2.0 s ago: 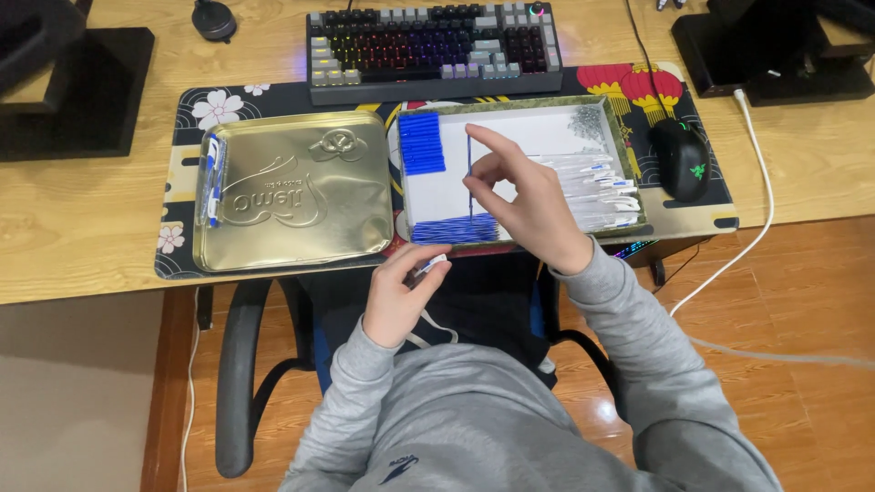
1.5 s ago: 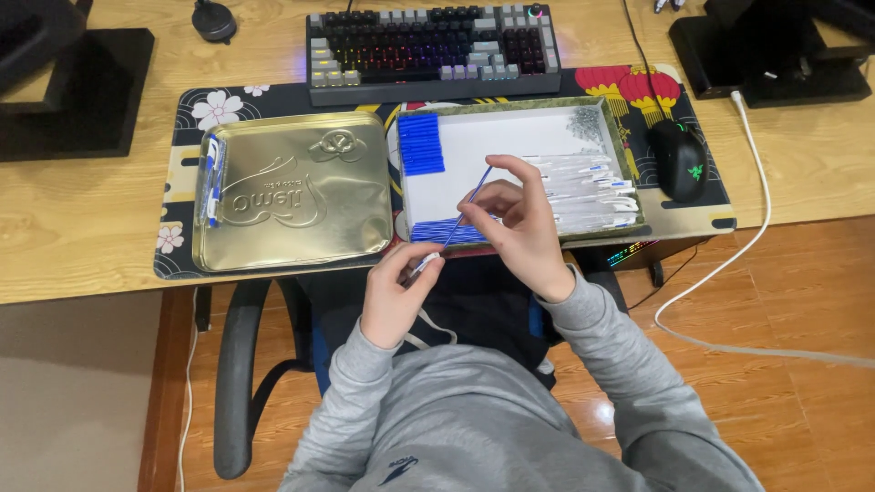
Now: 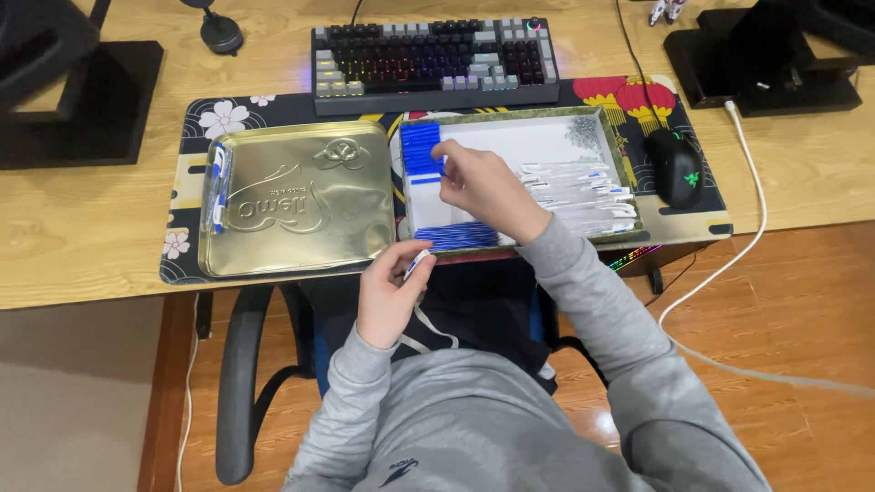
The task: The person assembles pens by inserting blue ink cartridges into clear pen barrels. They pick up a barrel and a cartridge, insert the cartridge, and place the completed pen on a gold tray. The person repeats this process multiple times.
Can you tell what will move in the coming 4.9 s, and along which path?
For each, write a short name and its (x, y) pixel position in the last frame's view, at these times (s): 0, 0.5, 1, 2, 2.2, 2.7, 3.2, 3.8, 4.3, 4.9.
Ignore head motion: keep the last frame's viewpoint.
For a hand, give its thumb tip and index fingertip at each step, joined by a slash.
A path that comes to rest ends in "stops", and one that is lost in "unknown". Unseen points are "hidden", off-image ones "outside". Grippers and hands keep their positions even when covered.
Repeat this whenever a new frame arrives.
clear pen barrel with white clip: (416, 265) (410, 274) (429, 276) (430, 275) (431, 275) (430, 275) (429, 275) (427, 273) (418, 259) (408, 254)
short blue pen plunger: (444, 163) (475, 236) (469, 260) (456, 257) (456, 255) (453, 260) (447, 265) (444, 265) (421, 250) (411, 248)
left hand: (432, 260)/(431, 244) (433, 259)/(438, 248) (446, 272)/(448, 261) (445, 271)/(447, 259) (446, 271)/(448, 261) (445, 271)/(447, 260) (447, 270)/(447, 258) (444, 270)/(443, 256) (418, 257)/(426, 250) (411, 253)/(415, 231)
right hand: (449, 180)/(433, 155) (463, 232)/(446, 226) (456, 266)/(446, 258) (456, 263)/(449, 252) (455, 264)/(451, 253) (462, 259)/(462, 248) (453, 268)/(446, 263) (455, 264)/(441, 264) (456, 261)/(435, 247) (455, 261)/(437, 250)

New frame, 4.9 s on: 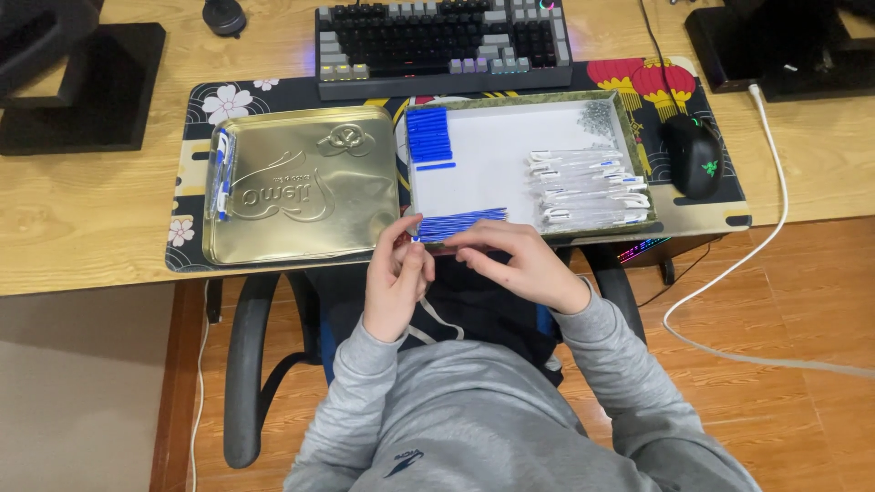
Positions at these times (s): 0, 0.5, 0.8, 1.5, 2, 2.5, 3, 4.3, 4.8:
clear pen barrel with white clip: (413, 245) (412, 241) (398, 238) (366, 229) (279, 167) (260, 150) (242, 145) (230, 176) (230, 176)
short blue pen plunger: (416, 238) (414, 234) (401, 227) (370, 208) (284, 154) (260, 142) (243, 138) hidden hidden
left hand: (416, 243)/(420, 221) (417, 243)/(423, 222) (416, 244)/(425, 240) (384, 230)/(380, 204) (274, 178)/(275, 169) (260, 166)/(261, 162) (241, 155)/(241, 153) (453, 270)/(445, 237) (456, 267)/(458, 247)
right hand: (460, 252)/(441, 241) (460, 254)/(440, 249) (458, 256)/(437, 252) (455, 259)/(436, 260) (448, 264)/(432, 262) (497, 231)/(481, 231) (569, 212)/(566, 190) (518, 234)/(507, 218) (516, 221)/(500, 208)

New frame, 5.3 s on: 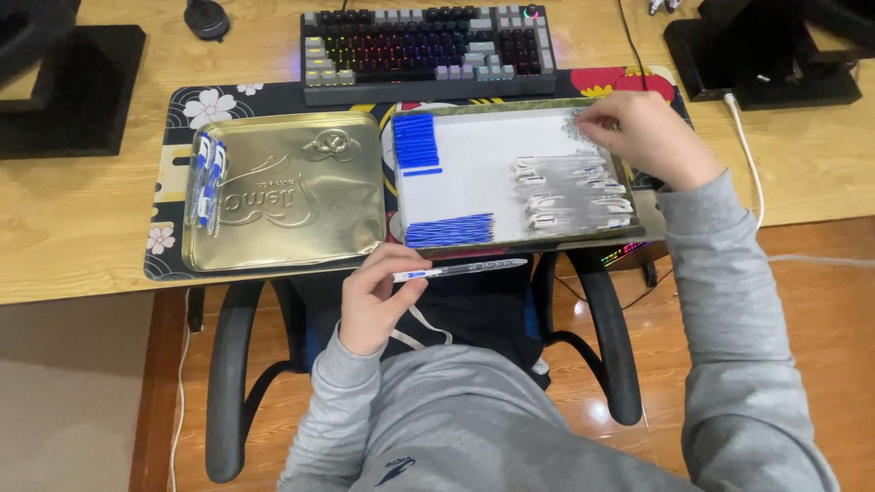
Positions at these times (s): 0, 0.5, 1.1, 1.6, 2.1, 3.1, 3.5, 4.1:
clear pen barrel with white clip: (459, 269) (431, 285) (441, 299) (458, 297) (452, 287) (438, 279) (431, 278) (424, 267)
left hand: (426, 279)/(428, 266) (424, 275)/(423, 270) (447, 290)/(443, 285) (468, 303)/(465, 288) (462, 289)/(460, 277) (453, 278)/(453, 267) (451, 275)/(448, 261) (436, 267)/(441, 252)
right hand: (580, 129)/(577, 126) (584, 151)/(583, 151) (581, 147)/(585, 149) (576, 140)/(580, 146) (579, 140)/(581, 144) (461, 263)/(464, 266) (456, 268)/(453, 267) (426, 220)/(426, 207)

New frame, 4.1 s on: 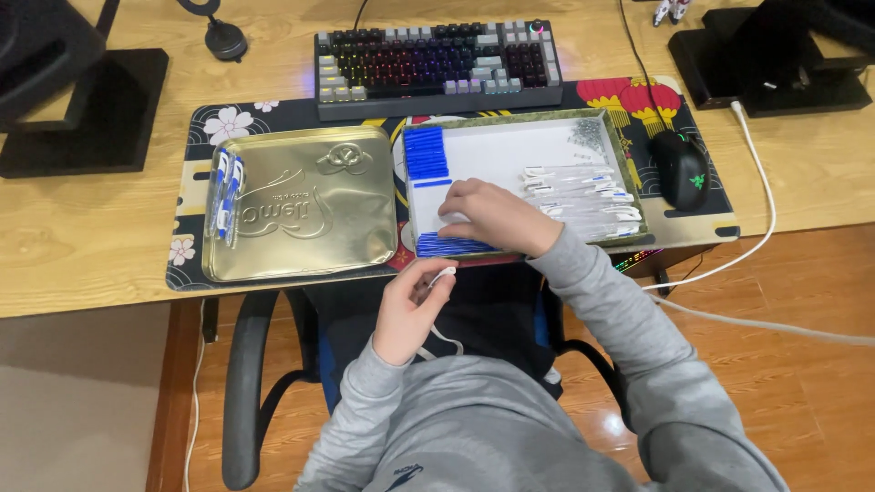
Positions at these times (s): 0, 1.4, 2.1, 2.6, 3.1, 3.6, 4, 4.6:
clear pen barrel with white clip: (440, 277) (431, 275) (413, 281) (408, 276) (402, 274) stops
thin blue ink cartridge: hidden (462, 209) (446, 239) (442, 240) (440, 228) stops
left hand: (451, 278)/(457, 263) (446, 272)/(451, 254) (431, 266)/(434, 262) (429, 264)/(427, 257) (421, 258)/(418, 251) stops
right hand: (441, 232)/(441, 218) (458, 199)/(446, 159) (469, 207)/(475, 192) (470, 204)/(470, 196) (469, 197)/(460, 190) (467, 198)/(458, 194) (467, 193)/(457, 186) (466, 204)/(461, 194)

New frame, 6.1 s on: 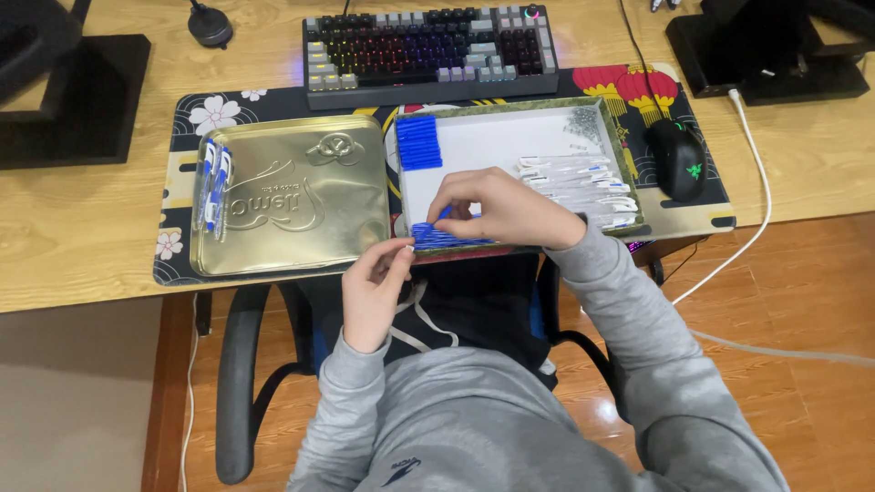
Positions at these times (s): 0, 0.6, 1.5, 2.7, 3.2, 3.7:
clear pen barrel with white clip: (399, 260) (410, 267) (408, 269) (397, 274) (396, 302) (394, 304)
short blue pen plunger: (442, 217) (428, 249) (425, 246) (396, 249) hidden hidden
left hand: (408, 250)/(410, 240) (420, 261)/(422, 251) (416, 258)/(417, 250) (400, 254)/(408, 252) (381, 252)/(383, 285) (368, 251)/(378, 287)
right hand: (438, 227)/(427, 221) (428, 250)/(419, 245) (433, 241)/(422, 232) (570, 372)/(571, 391) (662, 463)/(674, 476) (673, 462)/(680, 471)

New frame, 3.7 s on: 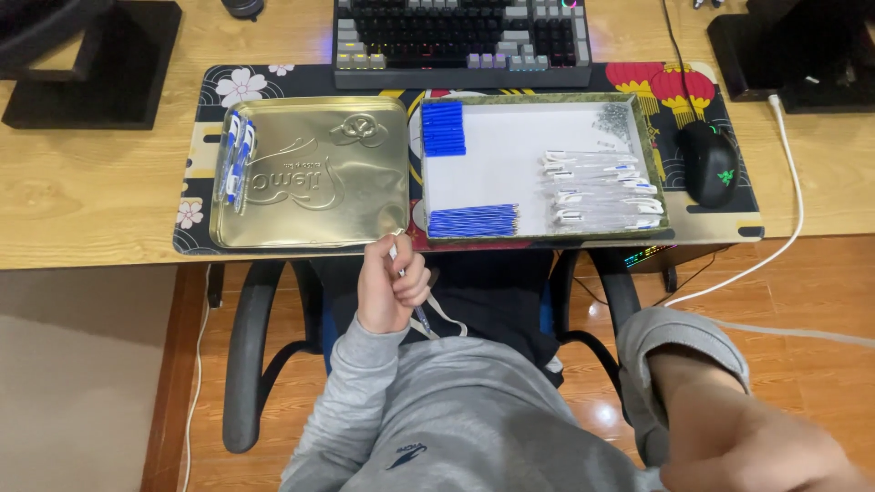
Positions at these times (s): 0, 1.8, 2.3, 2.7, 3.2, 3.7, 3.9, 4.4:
clear pen barrel with white clip: (410, 287) (319, 197) (279, 177) (260, 171) stops
clear pen barrel with white clip: hidden hidden hidden hidden hidden hidden (604, 183) (502, 252)
left hand: (389, 232)/(395, 268) (305, 210)/(294, 207) (278, 198)/(272, 191) (264, 196)/(255, 191) (258, 194)/(247, 189) (254, 190)/(245, 188) (256, 189)/(250, 188) (481, 273)/(486, 253)

